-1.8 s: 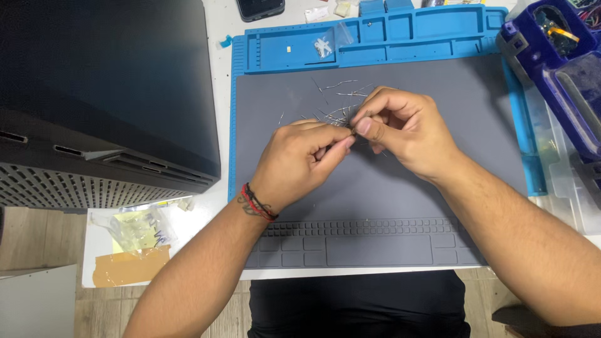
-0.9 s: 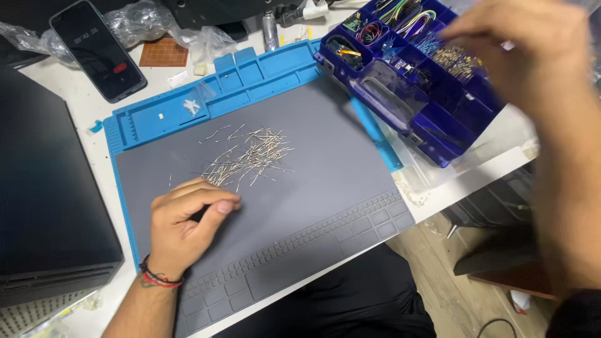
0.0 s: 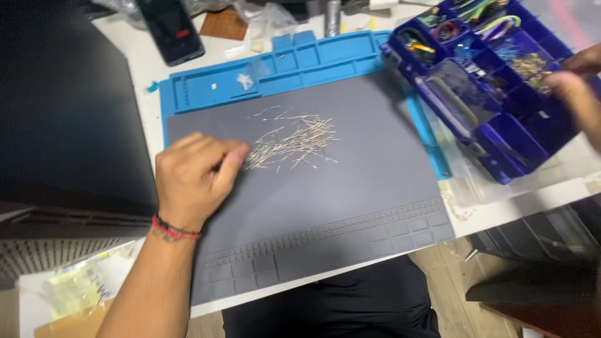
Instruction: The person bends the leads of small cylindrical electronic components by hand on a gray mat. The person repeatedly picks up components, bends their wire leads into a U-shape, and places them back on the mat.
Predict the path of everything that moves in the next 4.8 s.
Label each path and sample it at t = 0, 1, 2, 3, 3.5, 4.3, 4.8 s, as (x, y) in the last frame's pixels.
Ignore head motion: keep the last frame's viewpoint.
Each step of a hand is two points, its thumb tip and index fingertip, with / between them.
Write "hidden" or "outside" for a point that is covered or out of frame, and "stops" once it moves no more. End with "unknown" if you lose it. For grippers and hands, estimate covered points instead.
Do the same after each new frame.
small bunch of resistors: hidden hidden (270, 144) (266, 137) (264, 138) (243, 135) (250, 139)
left hand: (246, 144)/(240, 156) (249, 174)/(247, 156) (263, 146)/(263, 133) (251, 138)/(251, 127) (259, 143)/(261, 136) (242, 138)/(255, 133) (249, 140)/(263, 134)
right hand: (555, 76)/(566, 74) (265, 161)/(269, 156) (271, 145)/(275, 130) (270, 140)/(271, 137) (269, 142)/(267, 141) (261, 170)/(258, 107) (257, 169)/(251, 120)

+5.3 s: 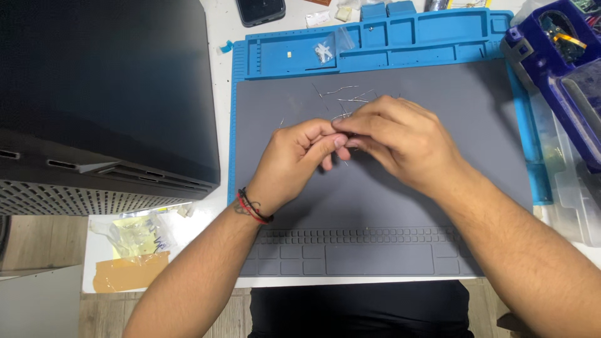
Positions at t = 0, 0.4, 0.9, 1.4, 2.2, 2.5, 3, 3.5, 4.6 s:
left hand: (341, 138)/(345, 152) (351, 148)/(348, 145) (347, 148)/(347, 149) (340, 143)/(335, 145) (344, 142)/(335, 140) (340, 140)/(339, 140) (347, 145)/(344, 136) (350, 147)/(346, 134) (339, 131)/(338, 134)
right hand: (346, 137)/(338, 124) (362, 127)/(358, 130) (360, 130)/(356, 133) (354, 127)/(359, 122) (358, 126)/(361, 130) (360, 126)/(363, 129) (357, 136)/(359, 136) (357, 137)/(358, 117) (353, 137)/(359, 127)

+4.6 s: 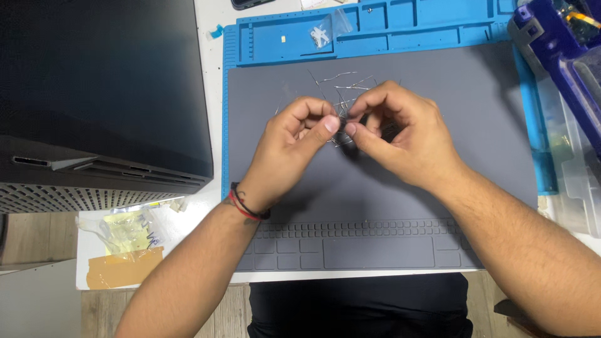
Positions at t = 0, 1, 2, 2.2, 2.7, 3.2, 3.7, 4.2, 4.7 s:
small bunch of resistors: (340, 122) (341, 124) (341, 125) (344, 124) (347, 124) (347, 127) (348, 133) outside outside
left hand: (334, 120)/(334, 123) (338, 128)/(341, 125) (338, 126)/(339, 130) (337, 127)/(337, 128) (342, 130)/(349, 133) (342, 131)/(347, 144) (345, 137)/(354, 132) (354, 145)/(352, 138) (340, 125)/(340, 133)
right hand: (349, 127)/(355, 116) (339, 140)/(356, 143) (344, 146)/(348, 130) (349, 131)/(353, 120) (350, 122)/(354, 121) (351, 125)/(345, 115) (356, 125)/(348, 127) outside outside

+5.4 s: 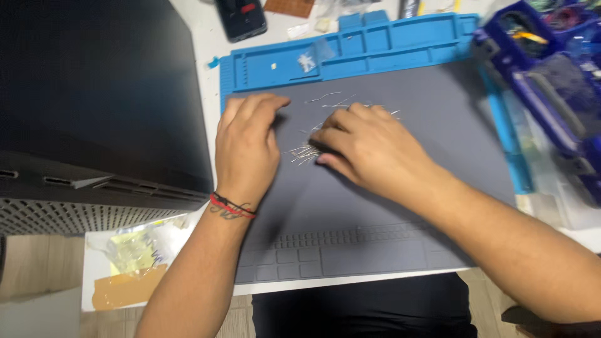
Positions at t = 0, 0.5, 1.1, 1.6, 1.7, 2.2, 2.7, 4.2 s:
small bunch of resistors: hidden (313, 152) (329, 127) (324, 139) (318, 135) (333, 134) (340, 132) (340, 146)
left hand: (262, 128)/(287, 101) (276, 139)/(301, 122) (325, 135)/(331, 127) (316, 125)/(322, 125) (311, 122)/(318, 122) (327, 137)/(334, 132) (333, 145)/(338, 136) (337, 157)/(341, 163)
right hand: (319, 159)/(315, 140) (319, 152)/(323, 150) (335, 130)/(333, 132) (330, 144)/(331, 136) (329, 144)/(332, 134) (332, 136)/(331, 116) (351, 110)/(352, 103) (347, 130)/(347, 135)

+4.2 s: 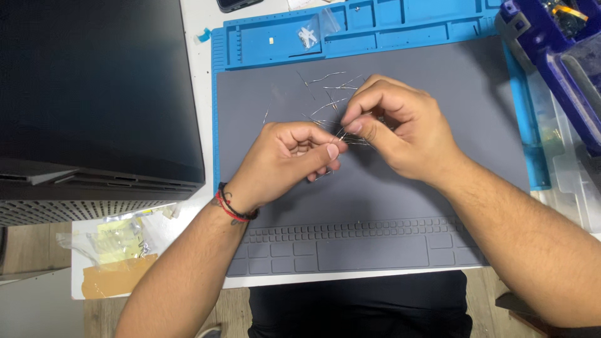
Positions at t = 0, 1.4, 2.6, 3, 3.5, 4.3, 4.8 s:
small bunch of resistors: (341, 135) (336, 128) (335, 130) (336, 126) (336, 130) (303, 101) (307, 104)
left hand: (337, 148)/(341, 154) (334, 134)/(335, 131) (327, 137)/(329, 137) (329, 136)/(332, 138) (330, 139)/(337, 146) (300, 107)/(304, 109) (310, 114)/(310, 107)
right hand: (350, 118)/(349, 123) (340, 124)/(335, 117) (344, 119)/(339, 125) (348, 112)/(338, 105) (338, 129)/(332, 114) (328, 178)/(322, 168) (331, 147)/(329, 142)

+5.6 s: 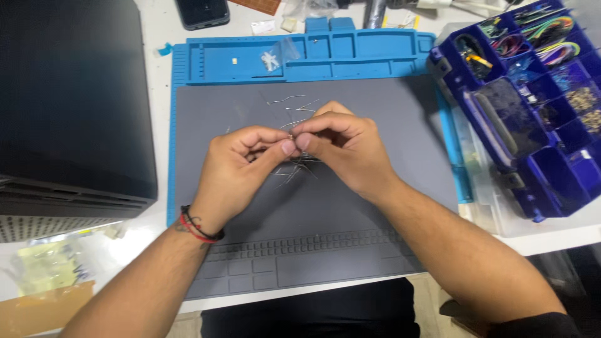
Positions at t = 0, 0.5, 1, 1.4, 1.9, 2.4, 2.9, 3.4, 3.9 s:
small bunch of resistors: (292, 138) (298, 143) (297, 146) (276, 126) (272, 123) (287, 131) (281, 130) (286, 134) (293, 140)
left hand: (292, 144)/(294, 137) (295, 149)/(299, 143) (298, 154)/(306, 148) (275, 133)/(281, 129) (272, 130)/(275, 126) (285, 136)/(287, 131) (281, 135)/(289, 135) (285, 139)/(292, 144) (293, 142)/(295, 142)
right hand: (295, 141)/(293, 131) (300, 141)/(295, 131) (297, 141)/(296, 139) (298, 148)/(295, 141) (289, 176)/(289, 170) (309, 130)/(305, 112) (293, 150)/(301, 125) (291, 155)/(296, 125) (300, 135)/(302, 136)

